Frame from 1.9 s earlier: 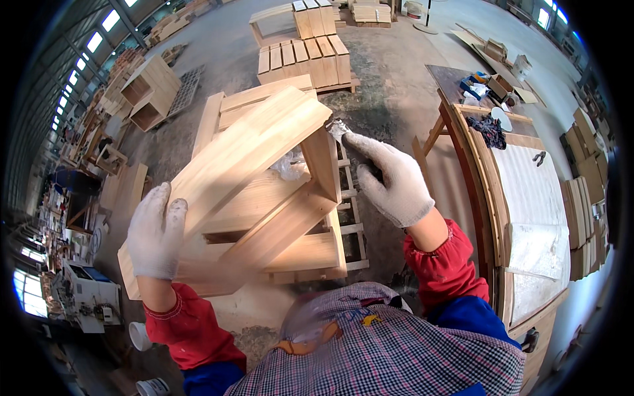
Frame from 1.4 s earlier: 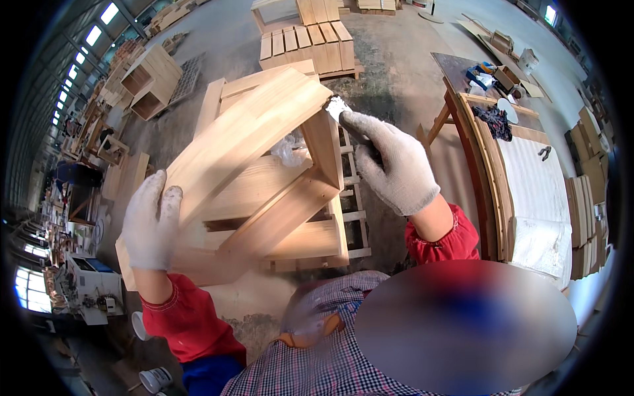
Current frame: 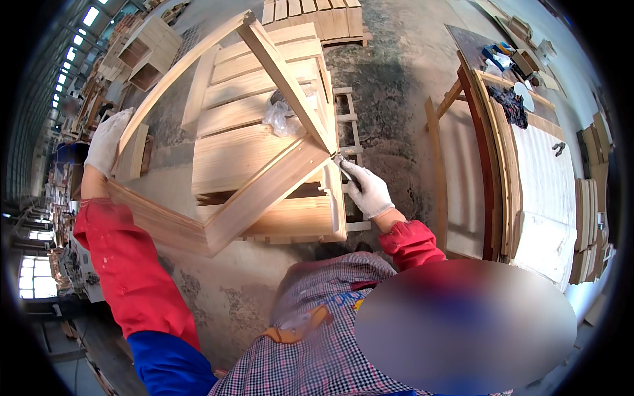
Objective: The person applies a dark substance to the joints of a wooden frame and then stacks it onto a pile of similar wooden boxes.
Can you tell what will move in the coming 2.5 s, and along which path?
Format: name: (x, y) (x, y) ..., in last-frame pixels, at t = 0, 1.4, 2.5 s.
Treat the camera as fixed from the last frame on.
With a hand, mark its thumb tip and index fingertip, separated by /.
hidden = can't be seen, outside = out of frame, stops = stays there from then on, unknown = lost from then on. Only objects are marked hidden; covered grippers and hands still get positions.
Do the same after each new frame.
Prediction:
light wooden drawer frame: (223, 134) (181, 205) (171, 223)
metal putty knife: (344, 167) (306, 203) (144, 264)
left hand: (122, 118)/(131, 112) (139, 192)/(139, 155) (130, 207)/(129, 164)
right hand: (354, 180)/(348, 164) (314, 226)/(309, 203) (165, 283)/(145, 271)

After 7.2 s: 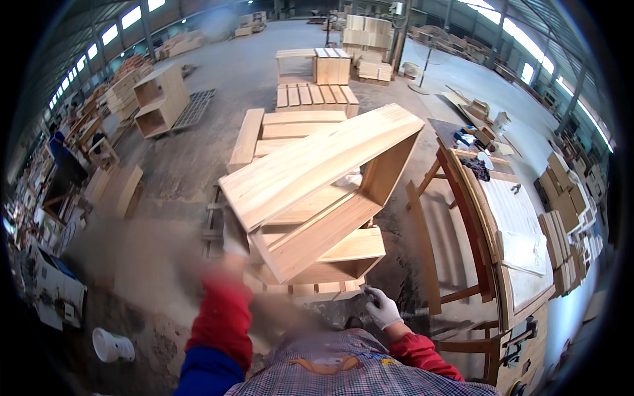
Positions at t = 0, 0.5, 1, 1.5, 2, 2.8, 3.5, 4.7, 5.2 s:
light wooden drawer frame: (322, 188) (275, 202) (319, 196) (357, 168) (339, 152) (343, 148) (343, 152) (346, 150) (341, 160)
metal putty knife: (368, 292) (384, 260) (387, 231) (415, 211) (420, 227) (383, 242) (390, 248) (380, 245) (393, 239)
left hand: (231, 206)/(237, 196) (183, 277)/(189, 259) (324, 253)/(306, 239) (385, 209)/(373, 194) (379, 167)/(376, 169) (364, 149)/(363, 145) (362, 152)/(358, 146) (356, 152)/(354, 148) (338, 158)/(340, 151)
right hand: (369, 303)/(369, 290) (387, 270)/(384, 257) (394, 246)/(385, 229) (408, 225)/(403, 202) (427, 239)/(423, 218) (407, 266)/(393, 244) (411, 267)/(397, 244) (412, 253)/(394, 236) (411, 258)/(399, 231)

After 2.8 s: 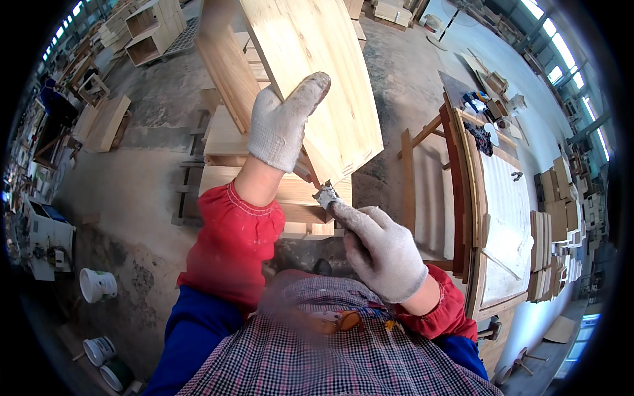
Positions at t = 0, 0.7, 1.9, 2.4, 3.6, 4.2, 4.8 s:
light wooden drawer frame: (292, 74) (294, 79) (295, 77) (290, 89) stops
metal putty knife: (333, 202) (340, 211) (329, 203) (347, 200) (330, 205) (353, 185) (342, 201)
left hand: (318, 77)/(324, 73) (317, 80)/(319, 74) (305, 79)/(311, 75) (282, 86)/(293, 78) (280, 93)/(296, 85) (279, 89)/(291, 85) (276, 87)/(285, 82)
right hand: (358, 238)/(344, 208) (363, 242)/(349, 209) (370, 223)/(348, 197) (365, 230)/(355, 192) (346, 235)/(336, 203) (390, 207)/(366, 181) (354, 227)/(348, 197)

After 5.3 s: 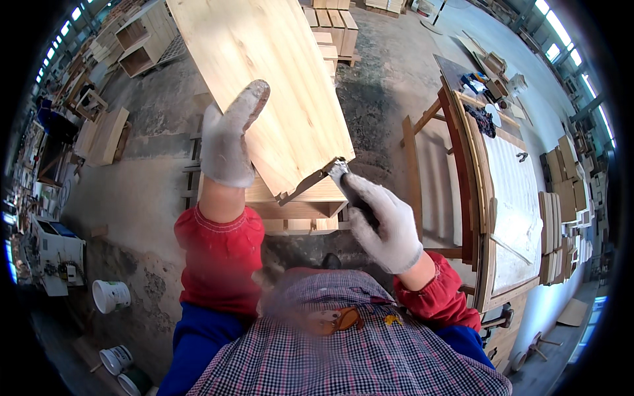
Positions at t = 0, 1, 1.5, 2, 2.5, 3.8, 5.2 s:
light wooden drawer frame: (266, 87) (262, 85) (258, 86) (252, 91) (248, 90) (252, 81) (259, 104)
metal putty knife: (346, 182) (353, 178) (318, 192) (366, 175) (360, 179) (369, 181) (381, 202)
left hand: (250, 89)/(259, 81) (244, 88)/(249, 76) (245, 101)/(250, 85) (253, 139)/(241, 97) (247, 136)/(241, 101) (254, 128)/(253, 109) (234, 84)/(236, 71)
right hand: (357, 214)/(350, 182) (362, 202)/(359, 175) (357, 212)/(334, 187) (392, 198)/(379, 168) (379, 203)/(370, 174) (394, 198)/(379, 174) (400, 222)/(388, 200)

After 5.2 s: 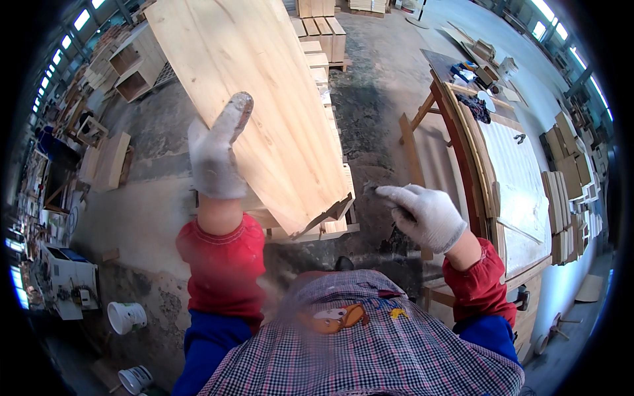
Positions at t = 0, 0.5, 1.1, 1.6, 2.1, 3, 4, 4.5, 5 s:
light wooden drawer frame: (258, 114) (266, 115) (269, 110) (272, 107) (267, 109) (267, 112) (267, 116) stops
metal putty knife: (381, 194) (383, 150) (289, 128) (305, 128) (307, 96) (382, 77) (332, 90) (357, 73) (269, 132)
left hand: (233, 98)/(233, 86) (295, 165)/(287, 145) (310, 203)/(311, 181) (314, 197)/(315, 179) (314, 198)/(315, 183) (309, 200)/(311, 183) (302, 204)/(305, 188) (297, 205)/(300, 187) (298, 208)/(299, 190)
right hand: (402, 210)/(387, 191) (401, 185)/(389, 147) (326, 196)/(301, 138) (337, 186)/(318, 132) (338, 156)/(322, 104) (424, 122)/(392, 79) (401, 134)/(354, 89) (391, 117)/(373, 72) (357, 179)/(308, 130)

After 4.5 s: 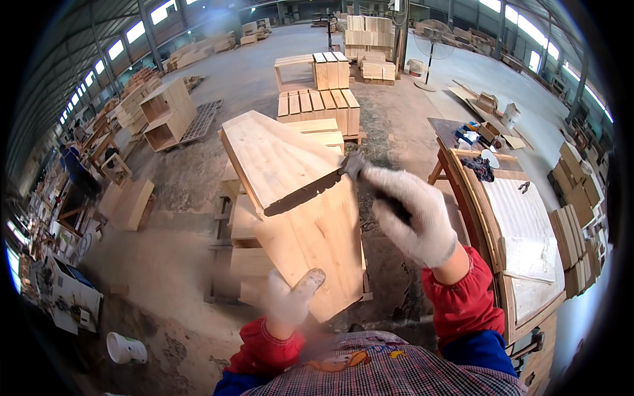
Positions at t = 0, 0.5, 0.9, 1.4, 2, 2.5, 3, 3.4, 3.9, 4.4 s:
light wooden drawer frame: (295, 200) (294, 200) (295, 201) (294, 202) (292, 198) (296, 200) (294, 200) (292, 198) (291, 204) (267, 221)
metal putty knife: (364, 172) (300, 218) (383, 185) (333, 208) (292, 222) (388, 169) (364, 188) (287, 220) (397, 173) (317, 214)
left hand: (316, 272)/(319, 257) (316, 274)/(317, 260) (313, 273)/(315, 260) (314, 273)/(317, 263) (316, 273)/(319, 261) (313, 272)/(315, 256) (310, 272)/(313, 257) (313, 272)/(316, 255) (305, 271)/(304, 252) (267, 274)/(269, 255)
right hand: (389, 204)/(374, 172) (361, 253)/(327, 220) (411, 215)/(392, 183) (360, 252)/(343, 209) (339, 272)/(312, 227) (419, 200)/(394, 175) (397, 232)/(372, 191) (356, 259)/(310, 221) (417, 187)/(393, 158) (356, 250)/(331, 209)

